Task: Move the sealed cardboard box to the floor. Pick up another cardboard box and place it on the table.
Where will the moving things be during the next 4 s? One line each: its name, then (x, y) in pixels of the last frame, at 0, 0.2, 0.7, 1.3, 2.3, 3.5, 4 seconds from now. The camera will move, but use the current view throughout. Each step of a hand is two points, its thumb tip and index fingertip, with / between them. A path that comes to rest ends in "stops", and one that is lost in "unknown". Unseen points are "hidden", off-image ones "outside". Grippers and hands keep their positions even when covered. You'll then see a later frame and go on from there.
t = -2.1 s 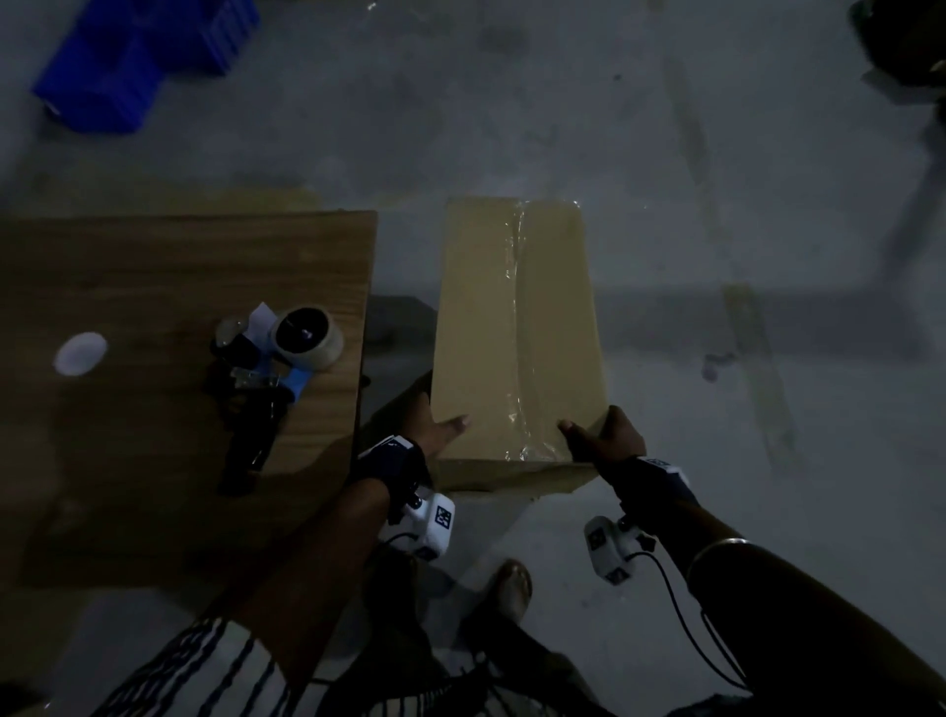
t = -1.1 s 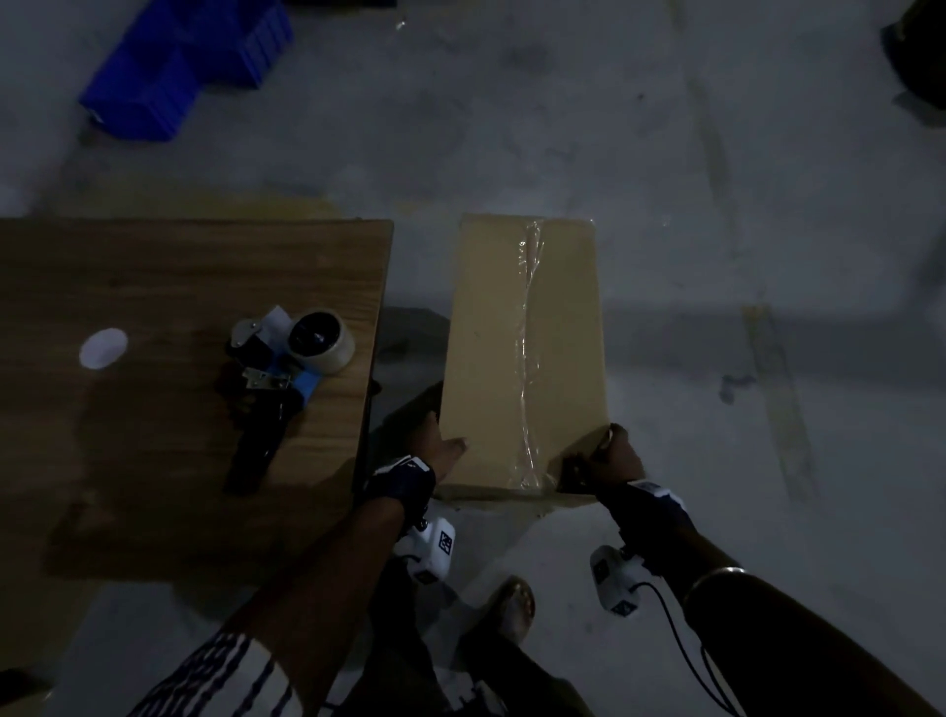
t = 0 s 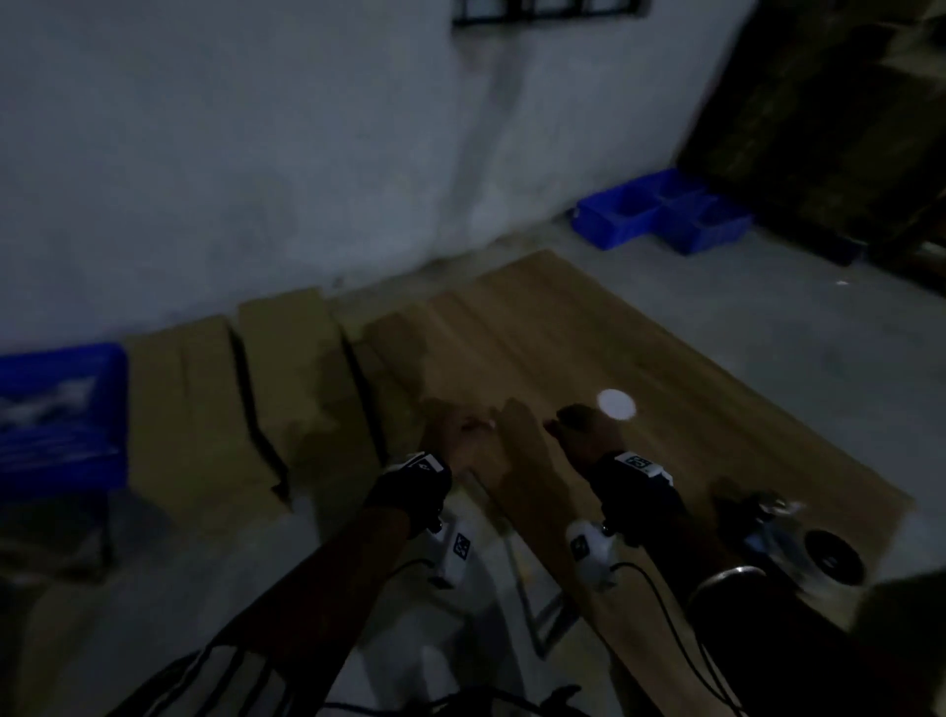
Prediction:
long brown cardboard box: (189, 414) (189, 414) (189, 414) (189, 414) (210, 397) (226, 182) (423, 232)
left hand: (485, 430)/(485, 432) (377, 399)/(379, 413) (250, 376)/(251, 385) (153, 377)/(147, 396) (153, 445)/(146, 451) (115, 166)/(123, 168) (335, 205)/(345, 210)
right hand: (545, 421)/(558, 415) (435, 388)/(447, 393) (312, 361)/(320, 371) (228, 353)/(247, 360) (220, 417)/(259, 408) (214, 162)/(261, 173) (434, 225)/(480, 246)

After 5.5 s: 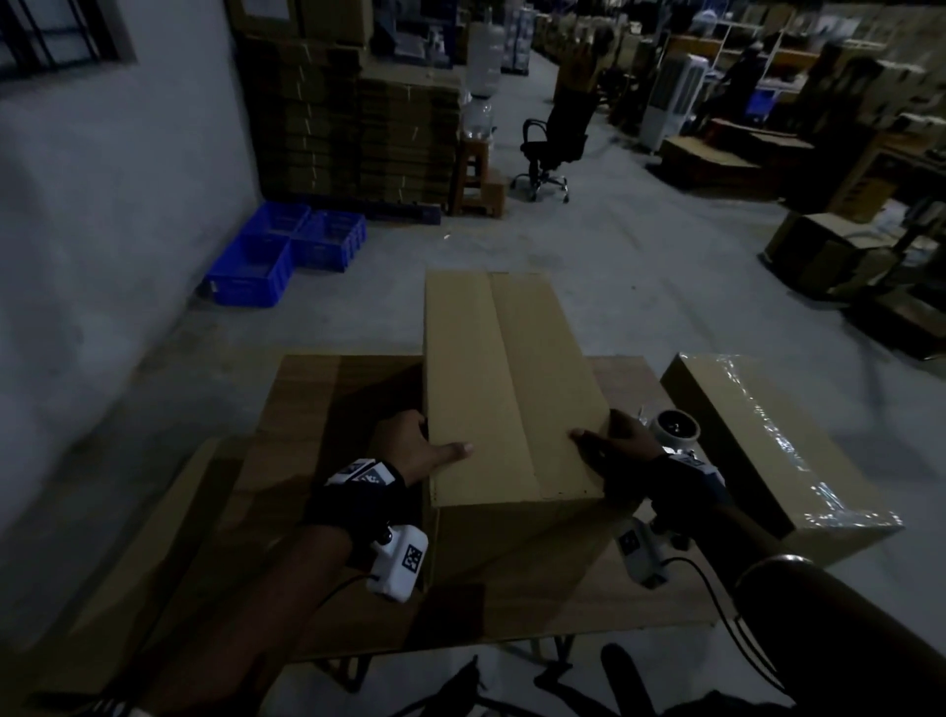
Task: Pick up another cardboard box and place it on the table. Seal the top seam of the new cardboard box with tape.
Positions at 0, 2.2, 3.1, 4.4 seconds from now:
long brown cardboard box: (511, 407) (509, 405) (515, 415) (567, 455)
handheld tape dispenser: (668, 435) (669, 391) (571, 286) (604, 294)
left hand: (469, 443)/(432, 428) (567, 363)/(550, 344) (461, 389)/(447, 376) (498, 322)/(487, 337)
right hand: (565, 427)/(585, 421) (670, 397)/(666, 417) (568, 301)/(576, 338) (631, 285)/(594, 349)

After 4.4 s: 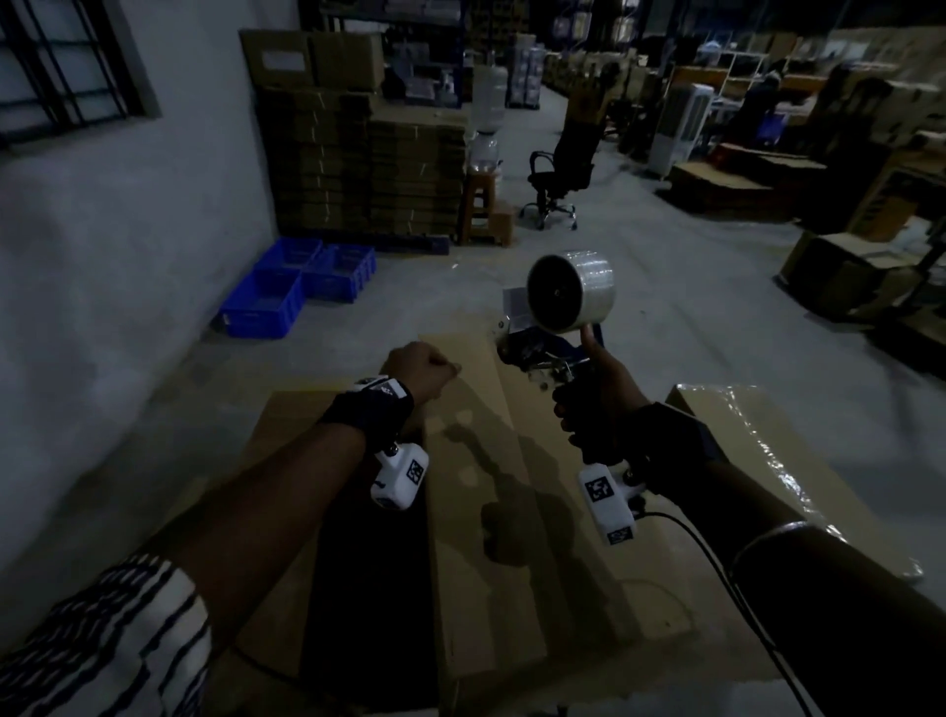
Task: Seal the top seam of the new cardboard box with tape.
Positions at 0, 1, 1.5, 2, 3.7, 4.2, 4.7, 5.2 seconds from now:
long brown cardboard box: (532, 503) (501, 428) (501, 428) (499, 426) (506, 437) (508, 452) stops
handheld tape dispenser: (559, 337) (535, 295) (526, 305) (525, 317) (515, 326) (529, 361) (528, 366) (530, 370)
left hand: (458, 364)/(449, 379) (482, 303)/(493, 311) (482, 317)/(482, 324) (489, 314)/(480, 323) (489, 323)/(481, 316) (498, 334)/(481, 330) (497, 332)/(479, 325) (503, 357)/(501, 351)
right hand: (583, 329)/(550, 394) (562, 290)/(515, 326) (545, 299)/(511, 334) (551, 307)/(507, 345) (540, 314)/(520, 315) (556, 337)/(537, 358) (554, 354)/(523, 355) (556, 348)/(539, 362)

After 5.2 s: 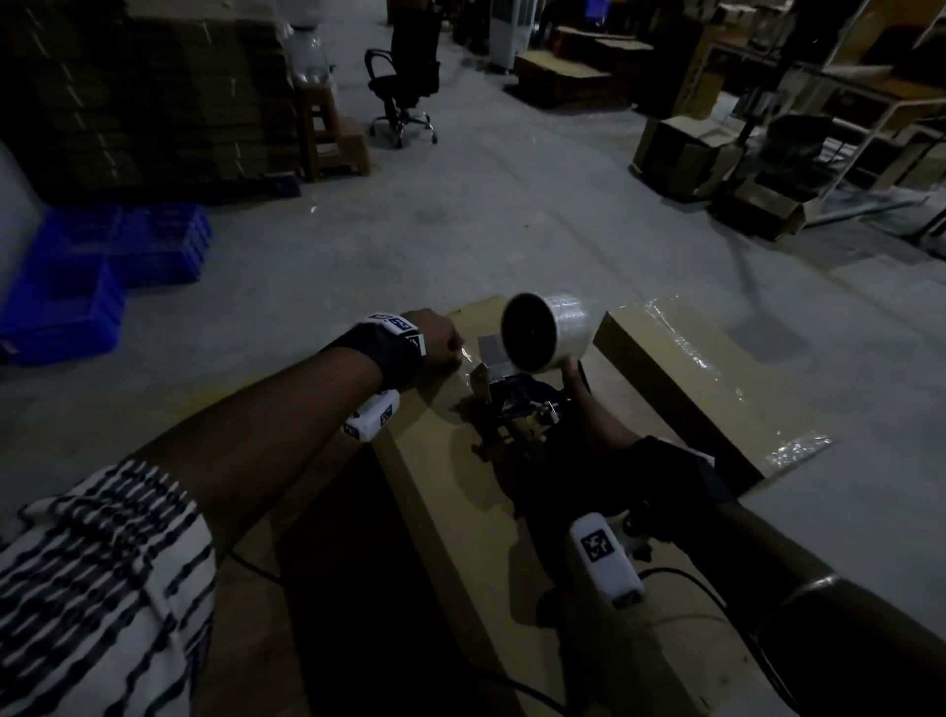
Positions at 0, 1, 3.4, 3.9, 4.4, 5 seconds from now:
long brown cardboard box: (510, 473) (517, 483) (512, 453) (514, 445) (510, 435) (512, 435)
handheld tape dispenser: (526, 384) (568, 438) (591, 446) (592, 441) (597, 423) (645, 467)
left hand: (460, 354)/(451, 343) (459, 351)/(449, 335) (499, 382)/(493, 344) (495, 441)/(511, 421) (527, 417)/(541, 400) (526, 412)/(537, 383)
right hand: (558, 351)/(532, 369) (608, 419)/(583, 406) (645, 423)/(625, 412) (644, 413)/(605, 428) (645, 397)/(628, 389) (703, 457)/(658, 508)

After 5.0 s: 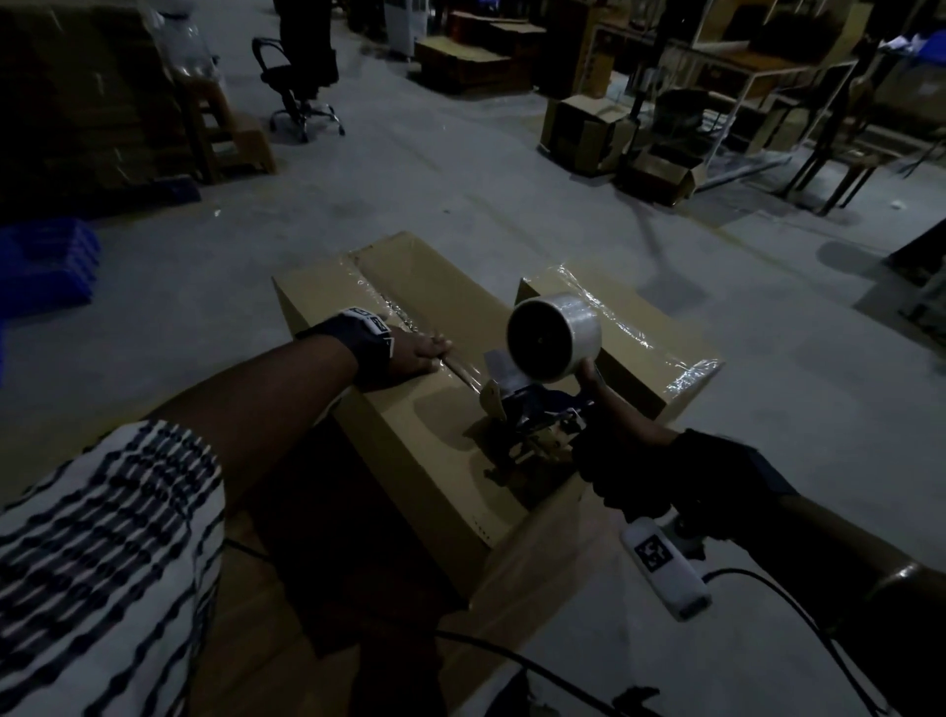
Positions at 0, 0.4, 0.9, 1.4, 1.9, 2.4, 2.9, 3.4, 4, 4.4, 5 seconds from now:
long brown cardboard box: (426, 384) (427, 380) (402, 346) (401, 342) (404, 344) (406, 345) (406, 344) (405, 340) (420, 332) (419, 321) (427, 318)
handheld tape dispenser: (541, 390) (532, 391) (492, 345) (503, 349) (552, 376) (564, 399) (580, 414) (582, 427) (576, 400) (562, 371) (569, 372)
left hand: (439, 365)/(448, 339) (445, 365)/(451, 339) (431, 388)/(436, 369) (431, 370)/(435, 342) (437, 372)/(438, 332) (405, 378)/(441, 364) (395, 380)/(433, 372) (401, 380)/(432, 371) (487, 397)/(488, 347) (491, 379)/(496, 342) (482, 376)/(490, 341)
right hand: (581, 369)/(560, 427) (578, 371)/(563, 418) (514, 304)/(483, 359) (537, 324)/(512, 390) (594, 356)/(550, 411) (608, 388)/(575, 443) (623, 401)/(570, 464) (621, 424)/(572, 477) (614, 389)/(568, 418) (596, 362)/(551, 427) (603, 364)/(551, 412)

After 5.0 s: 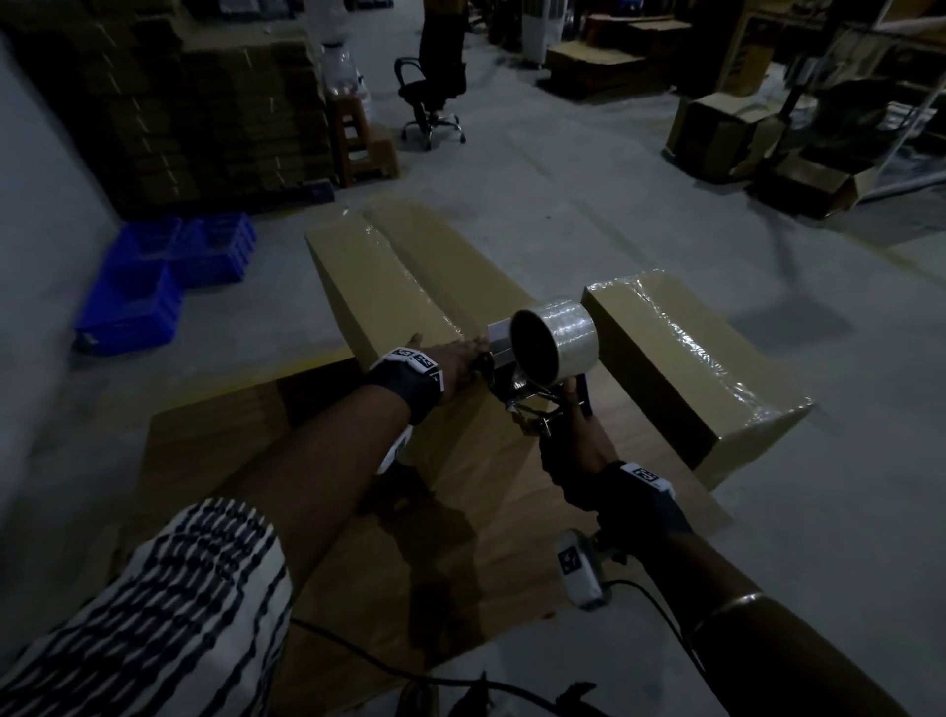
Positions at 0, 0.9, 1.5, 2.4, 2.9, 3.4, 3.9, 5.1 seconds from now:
long brown cardboard box: (426, 310) (429, 313) (432, 306) (436, 304) (437, 304) (434, 303) (437, 309) (381, 382)
handheld tape dispenser: (541, 377) (549, 405) (550, 417) (550, 410) (582, 417) (604, 411) (616, 392) (422, 354)
left hand: (471, 371)/(489, 340) (479, 370)/(488, 341) (509, 362)/(524, 352) (512, 378)/(525, 354) (494, 374)/(503, 374) (509, 370)/(550, 306) (497, 370)/(472, 329) (379, 455)/(396, 404)
right hand: (563, 372)/(527, 416) (573, 403)/(558, 463) (572, 423)/(547, 468) (574, 411)/(547, 454) (603, 419)/(576, 471) (628, 416)/(597, 470) (643, 398)/(587, 452) (451, 344)/(430, 410)

